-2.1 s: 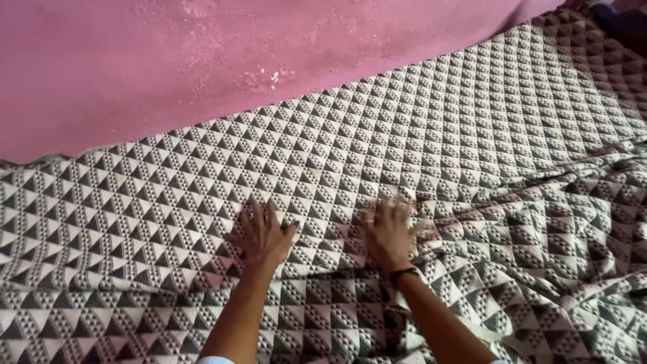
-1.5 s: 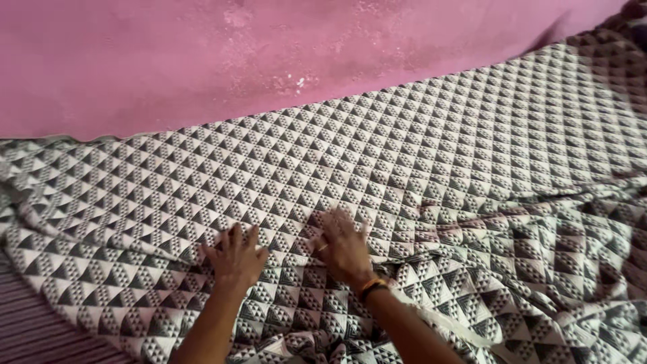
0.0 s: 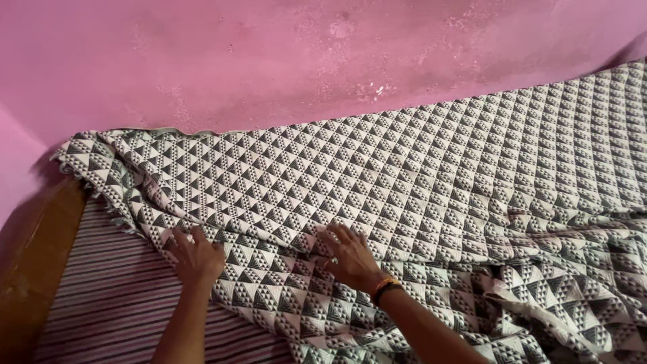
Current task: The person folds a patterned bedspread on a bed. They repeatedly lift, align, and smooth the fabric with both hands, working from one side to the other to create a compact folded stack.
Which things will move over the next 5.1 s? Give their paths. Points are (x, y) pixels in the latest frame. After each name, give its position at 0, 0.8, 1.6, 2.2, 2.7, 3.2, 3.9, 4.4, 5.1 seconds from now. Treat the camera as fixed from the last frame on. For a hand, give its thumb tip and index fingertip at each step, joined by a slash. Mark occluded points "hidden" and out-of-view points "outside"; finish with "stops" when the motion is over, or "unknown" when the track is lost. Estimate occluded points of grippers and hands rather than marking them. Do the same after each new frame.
black-and-white triangle-patterned bedspread: (425, 222) (406, 231) (388, 236) (397, 234) (374, 230) (373, 225) (373, 228) (380, 235) (400, 235)
left hand: (215, 239)/(189, 226) (185, 222)/(207, 221) (147, 222)/(112, 221) (122, 273)/(105, 247) (97, 275)/(87, 247) (113, 280)/(101, 250) (204, 262)/(185, 237) (259, 242)/(247, 219) (288, 246)/(279, 222)
right hand: (316, 261)/(318, 231) (287, 288)/(283, 275) (264, 279)/(259, 264) (237, 295)/(234, 293) (243, 272)/(246, 252) (265, 272)/(269, 240) (268, 267)/(275, 248) (274, 276)/(284, 249) (365, 267)/(367, 260)

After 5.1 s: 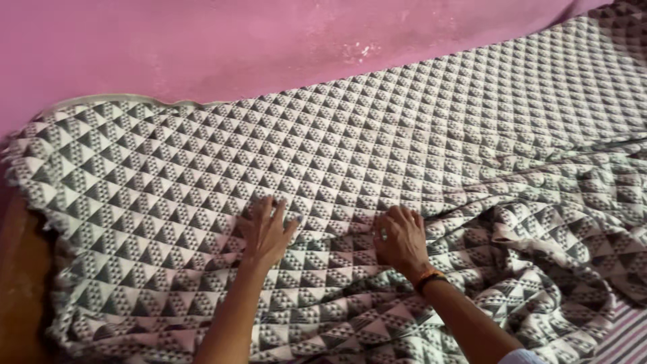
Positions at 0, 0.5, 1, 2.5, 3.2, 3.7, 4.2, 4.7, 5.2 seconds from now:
black-and-white triangle-patterned bedspread: (409, 192) (417, 192) (426, 196) (386, 193) (386, 206) (385, 212) (422, 202) (422, 202) (323, 183)
left hand: (296, 220)/(281, 198) (319, 241)/(321, 229) (309, 231)/(308, 230) (124, 301)/(75, 263) (87, 295)/(80, 271) (148, 259)/(128, 246) (176, 220)/(163, 209) (135, 197)/(133, 186) (45, 186)/(17, 156)
right hand: (380, 228)/(381, 221) (399, 250)/(395, 232) (397, 243)/(406, 250) (281, 262)/(278, 246) (274, 256)/(261, 258) (273, 226)/(269, 216) (314, 190)/(311, 181) (308, 183)/(305, 172) (233, 176)/(232, 156)

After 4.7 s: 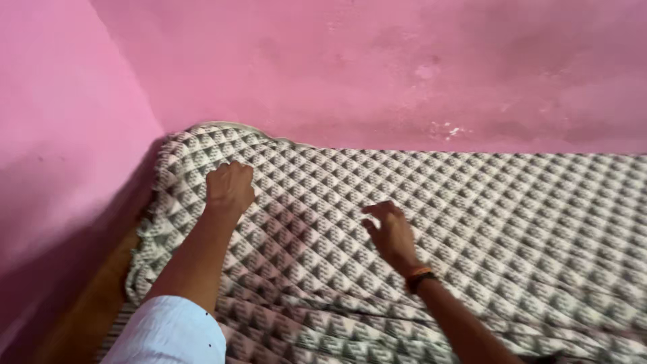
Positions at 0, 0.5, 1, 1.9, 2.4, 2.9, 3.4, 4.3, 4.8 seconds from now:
black-and-white triangle-patterned bedspread: (430, 273) (362, 221) (353, 212) (402, 245) (450, 274) (477, 284) (498, 291) (515, 303) (521, 290)
left hand: (243, 185)/(246, 177) (204, 161)/(200, 139) (219, 145)/(203, 138) (289, 173)/(283, 153) (294, 181)/(289, 161) (373, 215)/(373, 191) (368, 210)/(366, 187) (470, 268)/(476, 239) (467, 259)/(455, 229)
right hand: (365, 222)/(366, 212) (312, 196)/(319, 180) (316, 213)/(328, 201) (292, 208)/(303, 188) (397, 232)/(424, 226) (382, 227)/(403, 212) (444, 262)/(476, 256) (516, 296)/(550, 286) (579, 319)/(616, 310)

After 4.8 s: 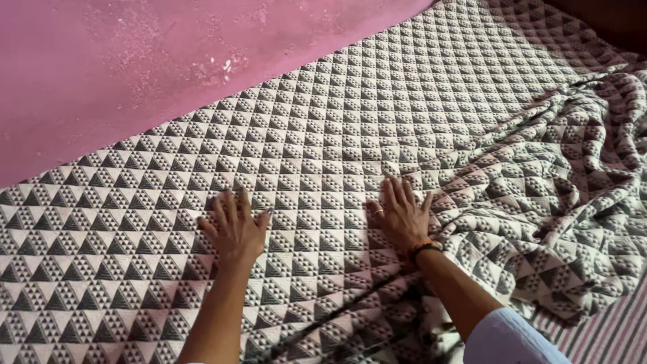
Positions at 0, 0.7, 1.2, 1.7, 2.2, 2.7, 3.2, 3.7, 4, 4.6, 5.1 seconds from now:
black-and-white triangle-patterned bedspread: (329, 202) (338, 204) (347, 207) (354, 205) (350, 203) (343, 197) (338, 198) (349, 197) (347, 203) (337, 204) (332, 209)
left hand: (271, 210)/(244, 186) (342, 228)/(317, 210) (405, 249)/(403, 214) (387, 243)/(395, 232) (383, 254)/(367, 266) (353, 257)/(337, 230) (314, 250)/(295, 232) (309, 244)/(287, 232) (262, 264)/(223, 224) (237, 291)/(206, 241) (236, 292)/(215, 249)
right hand: (369, 203)/(385, 178) (401, 225)/(404, 202) (450, 227)/(487, 205) (471, 266)/(437, 216) (474, 255)/(480, 254) (413, 235)/(409, 209) (377, 222)/(379, 199) (342, 237)/(349, 201) (340, 211)/(346, 179) (279, 267)/(268, 230) (271, 282)/(274, 238)

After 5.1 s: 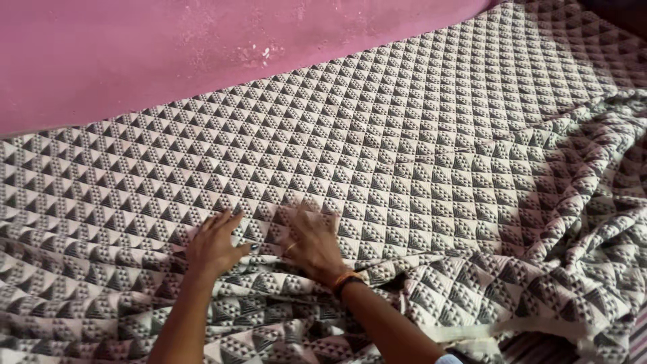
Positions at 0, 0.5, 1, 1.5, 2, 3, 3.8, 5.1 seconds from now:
black-and-white triangle-patterned bedspread: (344, 190) (333, 200) (296, 213) (295, 211) (288, 214) (259, 220) (251, 228) (246, 225)
left hand: (252, 249)/(241, 211) (245, 248)/(241, 224) (186, 275)/(183, 254) (155, 282)/(127, 269) (116, 287)/(81, 282) (58, 311)/outside outside outside
right hand: (279, 241)/(289, 207) (285, 242)/(302, 211) (224, 318)/(241, 284) (222, 313)/(229, 298) (207, 302)/(224, 294) (162, 334)/(172, 302) (158, 312)/(164, 307) (145, 321)/(156, 283)

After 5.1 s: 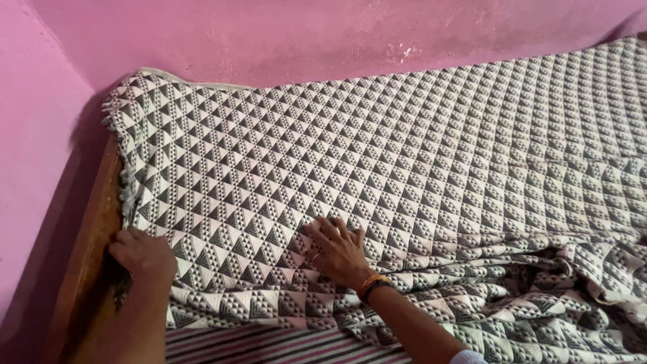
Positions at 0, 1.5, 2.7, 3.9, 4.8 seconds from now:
black-and-white triangle-patterned bedspread: (414, 190) (426, 189) (446, 194) (464, 183) (464, 183)
left hand: (164, 257)/(152, 251) (339, 218)/(318, 198) (429, 232)/(413, 203) (586, 258)/(577, 242) outside
right hand: (307, 252)/(310, 225) (413, 254)/(430, 231) (521, 265)/(530, 244) outside outside

